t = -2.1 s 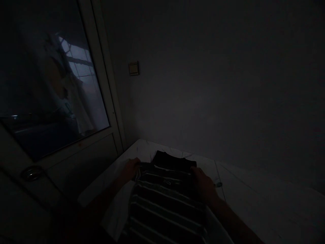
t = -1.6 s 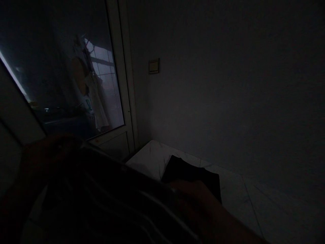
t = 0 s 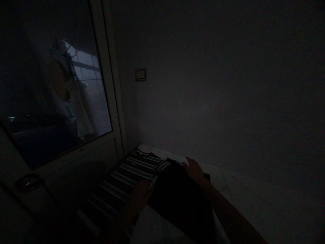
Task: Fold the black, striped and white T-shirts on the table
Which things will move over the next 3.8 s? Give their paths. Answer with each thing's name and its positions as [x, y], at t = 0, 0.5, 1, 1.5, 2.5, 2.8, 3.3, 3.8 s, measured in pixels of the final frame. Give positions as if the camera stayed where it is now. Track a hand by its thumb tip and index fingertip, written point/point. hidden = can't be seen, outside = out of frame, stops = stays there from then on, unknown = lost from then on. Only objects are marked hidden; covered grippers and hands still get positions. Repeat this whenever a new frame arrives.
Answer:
black T-shirt: [180, 200] [180, 200] [176, 194] outside [173, 222] [175, 220] [159, 241] [118, 185]
left hand: [151, 188]/[153, 181] [164, 190]/[166, 185] [171, 171]/[172, 168] [155, 208]/[153, 204] [166, 180]/[164, 173] [162, 171]/[163, 170] unknown
right hand: [184, 162]/[186, 158] [212, 190]/[209, 182] [204, 190]/[199, 186] outside/[205, 243] [207, 188]/[207, 181] [208, 188]/[207, 185] [234, 234]/[224, 230] [165, 150]/[162, 152]

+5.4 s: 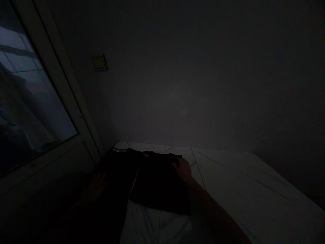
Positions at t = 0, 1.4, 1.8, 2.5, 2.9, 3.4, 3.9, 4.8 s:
black T-shirt: [161, 183] [161, 183] [162, 183] [162, 181] [159, 238] [159, 224] [162, 222] [147, 217]
right hand: [175, 162]/[178, 157] [178, 162]/[176, 160] [176, 163]/[175, 159] [185, 159]/[181, 157] outside/[179, 240] [163, 181]/[160, 181] [210, 199]/[207, 187] [177, 186]/[180, 172]

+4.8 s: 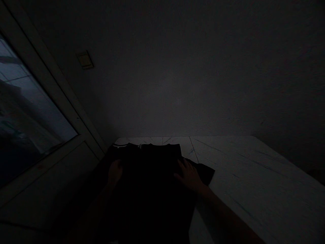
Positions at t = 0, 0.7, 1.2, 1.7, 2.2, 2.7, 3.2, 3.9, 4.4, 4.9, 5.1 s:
black T-shirt: [148, 202] [151, 196] [49, 211] [100, 176] [104, 185] stops
black T-shirt with white neck tag: [158, 155] [158, 155] [158, 155] [158, 155] [158, 155] [158, 155] [161, 171] [165, 195] [161, 196] [164, 192] [164, 192]
left hand: [121, 165]/[123, 161] [124, 158]/[124, 157] unknown
right hand: [176, 173]/[178, 160] [183, 158]/[180, 155] [151, 156]/[147, 155] [132, 138]/[132, 136] [125, 162]/[125, 155] [176, 152]/[178, 150] [176, 146]/[173, 145] [170, 179]/[168, 179] [171, 165]/[170, 165] [215, 166]/[215, 160] [186, 175]/[182, 166]

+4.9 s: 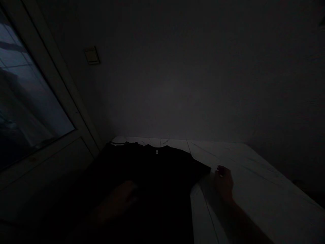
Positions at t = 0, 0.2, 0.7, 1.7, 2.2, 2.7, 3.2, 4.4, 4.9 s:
black T-shirt with white neck tag: [160, 193] [160, 193] [150, 190] [152, 177] outside [58, 176] [108, 171] stops
left hand: [135, 197]/[139, 188] [154, 177]/[155, 173] [105, 162]/[107, 160] [131, 149]/[132, 148] unknown
right hand: [211, 169]/[210, 164] [181, 177]/[179, 168] [181, 179]/[178, 169] [177, 150]/[176, 148] [163, 233]/[150, 222] [112, 124]/[113, 128] [122, 154]/[122, 149] [190, 155]/[189, 155] [190, 148]/[187, 148]

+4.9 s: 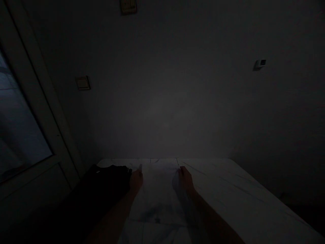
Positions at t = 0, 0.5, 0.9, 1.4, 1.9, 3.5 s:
white T-shirt with black lettering: [160, 193] [161, 222] [161, 221] [167, 223] [168, 235] outside
left hand: [141, 174]/[143, 173] [131, 195]/[131, 194] [156, 220]/[155, 204] [162, 202]/[162, 191] [113, 177]/[110, 173] unknown
right hand: [180, 169]/[178, 169] outside [163, 209]/[161, 201] [195, 188]/[191, 194] [253, 221]/[260, 213] [111, 181]/[111, 182]

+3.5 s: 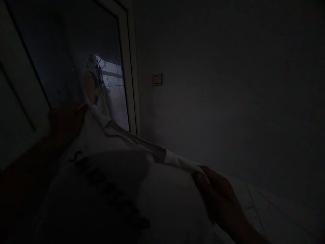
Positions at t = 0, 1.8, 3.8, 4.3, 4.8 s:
white T-shirt with black lettering: [122, 200] [161, 169] stops
right hand: [194, 172]/[185, 172] [225, 222]/[221, 208] [193, 179]/[195, 178] [194, 177]/[194, 177] [198, 175]/[198, 174]

